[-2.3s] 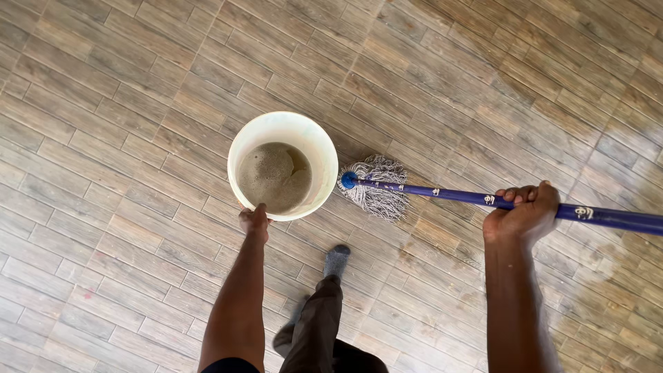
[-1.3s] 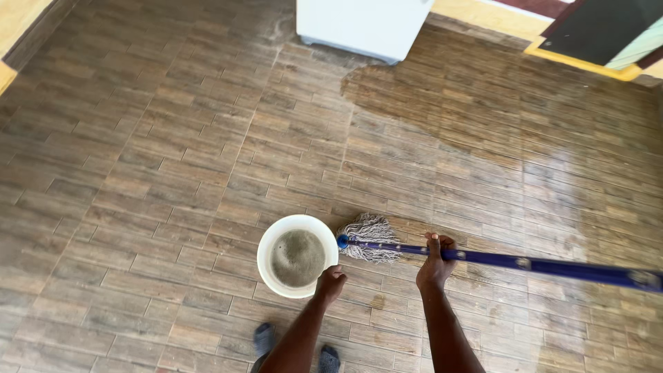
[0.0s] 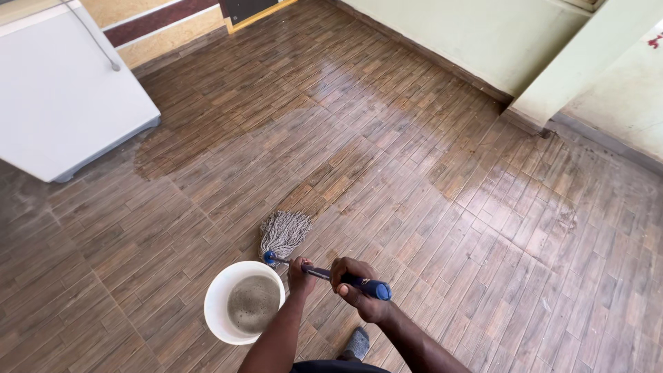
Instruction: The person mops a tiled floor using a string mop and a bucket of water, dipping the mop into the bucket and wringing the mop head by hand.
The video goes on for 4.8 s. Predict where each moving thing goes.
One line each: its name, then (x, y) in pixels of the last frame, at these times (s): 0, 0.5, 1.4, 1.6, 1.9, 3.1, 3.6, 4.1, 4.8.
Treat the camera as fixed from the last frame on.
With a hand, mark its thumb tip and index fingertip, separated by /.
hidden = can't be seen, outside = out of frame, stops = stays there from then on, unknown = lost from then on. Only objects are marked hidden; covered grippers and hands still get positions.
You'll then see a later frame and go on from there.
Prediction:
string mop with blue handle: (310, 269) (331, 221) (280, 115) (286, 122) (304, 143) (259, 130) (260, 126) (343, 93) (292, 116)
left hand: (309, 259)/(309, 260) (321, 220)/(321, 218) (293, 133)/(292, 128) (301, 141)/(298, 140) (319, 166)/(310, 159) (268, 154)/(267, 153) (266, 151)/(263, 151) (359, 115)/(356, 114) (312, 136)/(308, 136)
right hand: (340, 288)/(339, 284) (390, 215)/(402, 220) (377, 142)/(383, 151) (376, 130)/(383, 139) (355, 129)/(364, 135) (330, 119)/(336, 122) (331, 93)/(340, 100) (405, 88)/(403, 96) (360, 88)/(358, 100)

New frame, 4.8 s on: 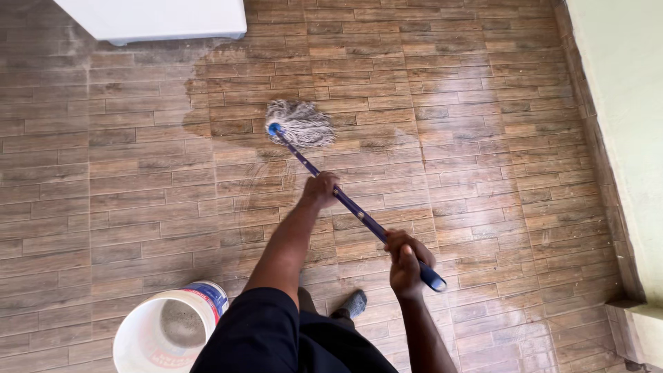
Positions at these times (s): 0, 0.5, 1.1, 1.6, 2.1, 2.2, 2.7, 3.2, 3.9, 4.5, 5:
string mop with blue handle: (317, 175) (224, 194) (369, 202) (487, 212) (402, 203) (375, 202) (275, 206) (409, 206) (507, 198) (405, 204) (280, 223)
left hand: (340, 194)/(337, 190) (267, 201)/(253, 192) (392, 217)/(383, 220) (485, 239)/(477, 234) (418, 221)/(411, 219) (393, 217)/(387, 215) (305, 211)/(299, 211) (424, 224)/(417, 225) (500, 230)/(492, 226) (424, 220)/(419, 223) (315, 224)/(310, 224)
right hand: (407, 247)/(393, 254) (273, 263)/(280, 263) (453, 288)/(446, 306) (544, 323)/(524, 325) (528, 298)/(509, 297) (506, 285)/(487, 285) (359, 264)/(362, 274) (522, 306)/(514, 315) (580, 294)/(569, 301) (536, 300)/(525, 304) (390, 282)/(389, 290)

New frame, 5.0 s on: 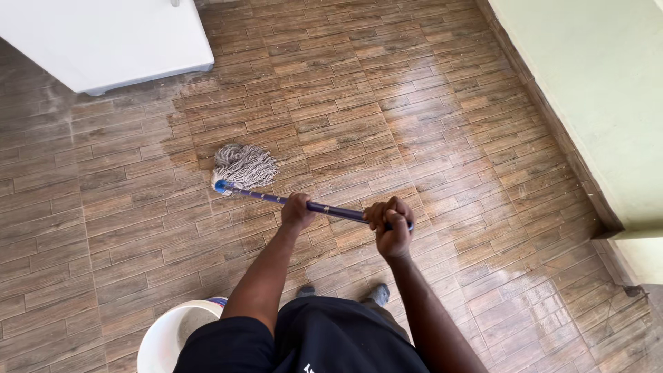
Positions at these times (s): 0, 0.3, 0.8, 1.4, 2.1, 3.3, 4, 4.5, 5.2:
string mop with blue handle: (285, 201) (303, 201) (425, 167) (520, 179) (402, 192) (483, 191) (507, 194) (393, 190) (414, 215)
left hand: (315, 206)/(310, 208) (330, 203)/(322, 209) (430, 185)/(425, 187) (509, 215)/(504, 210) (424, 209)/(414, 210) (488, 214)/(481, 217) (506, 224)/(500, 223) (410, 208)/(402, 213) (424, 227)/(416, 230)
right hand: (391, 214)/(392, 222) (412, 215)/(412, 223) (521, 219)/(517, 229) (606, 247)/(597, 252) (536, 238)/(528, 246) (622, 284)/(612, 288) (616, 267)/(608, 274) (526, 238)/(519, 245) (551, 290)/(548, 296)

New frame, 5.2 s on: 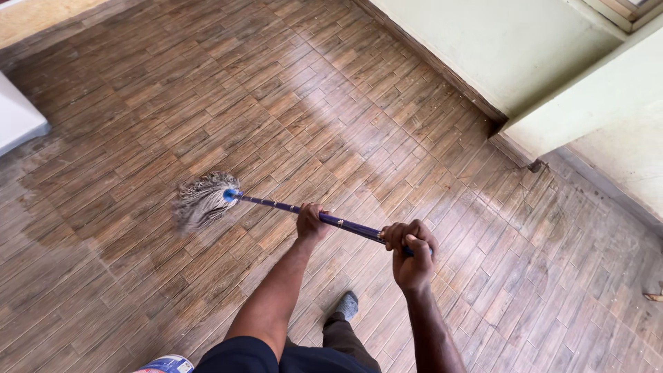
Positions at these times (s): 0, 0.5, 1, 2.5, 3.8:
string mop with blue handle: (299, 210) (432, 175) (416, 198) (375, 231) (363, 255)
left hand: (328, 209)/(322, 215) (439, 198)/(432, 199) (427, 219)/(420, 218) (396, 230)/(389, 237) (391, 254)/(387, 257)
right hand: (409, 239)/(410, 245) (519, 259)/(512, 262) (528, 267)/(521, 273) (520, 301)/(517, 309) (528, 319)/(526, 326)

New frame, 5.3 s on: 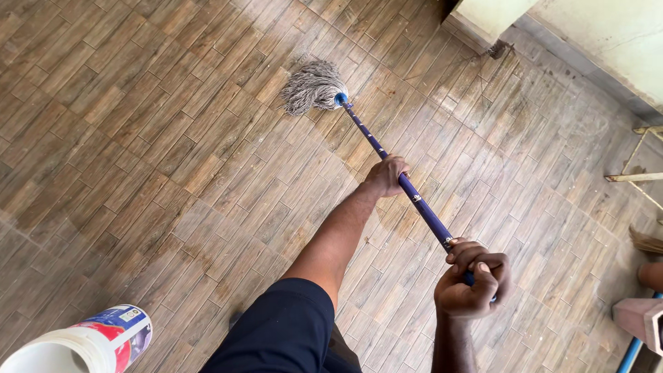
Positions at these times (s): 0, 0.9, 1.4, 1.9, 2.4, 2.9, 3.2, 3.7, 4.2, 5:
string mop with blue handle: (385, 157) (253, 217) (188, 144) (145, 166) (35, 298) outside outside outside (29, 342) outside
left hand: (407, 176)/(401, 178) (309, 204)/(307, 208) (193, 92)/(192, 118) outside/(9, 56) (88, 277)/(78, 257) outside outside outside outside outside
right hand: (481, 269)/(475, 268) (344, 318)/(345, 304) (248, 191)/(254, 169) (171, 171)/(177, 145) outside unknown

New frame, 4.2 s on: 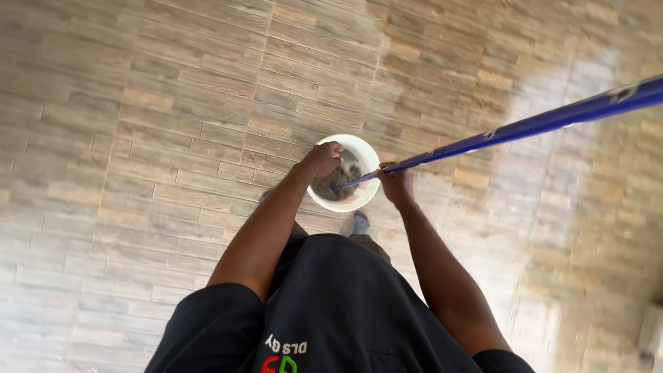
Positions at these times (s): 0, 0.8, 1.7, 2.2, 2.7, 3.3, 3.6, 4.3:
string mop with blue handle: (392, 169) (414, 199) (405, 171) (393, 179) (402, 187) (361, 198) (354, 199) (355, 188)
left hand: (341, 162)/(340, 150) (337, 162)/(341, 158) (388, 153)/(395, 149) (362, 140)/(367, 142) (356, 145)/(360, 148) (391, 177)/(399, 185) (372, 218)/(395, 223) (362, 227)/(417, 221)
right hand: (378, 172)/(381, 167) (428, 195)/(434, 195) (398, 158)/(401, 162) (390, 170)/(393, 171) (402, 177)/(406, 179) (358, 190)/(381, 189) (379, 239)/(406, 229) (394, 298)/(436, 249)

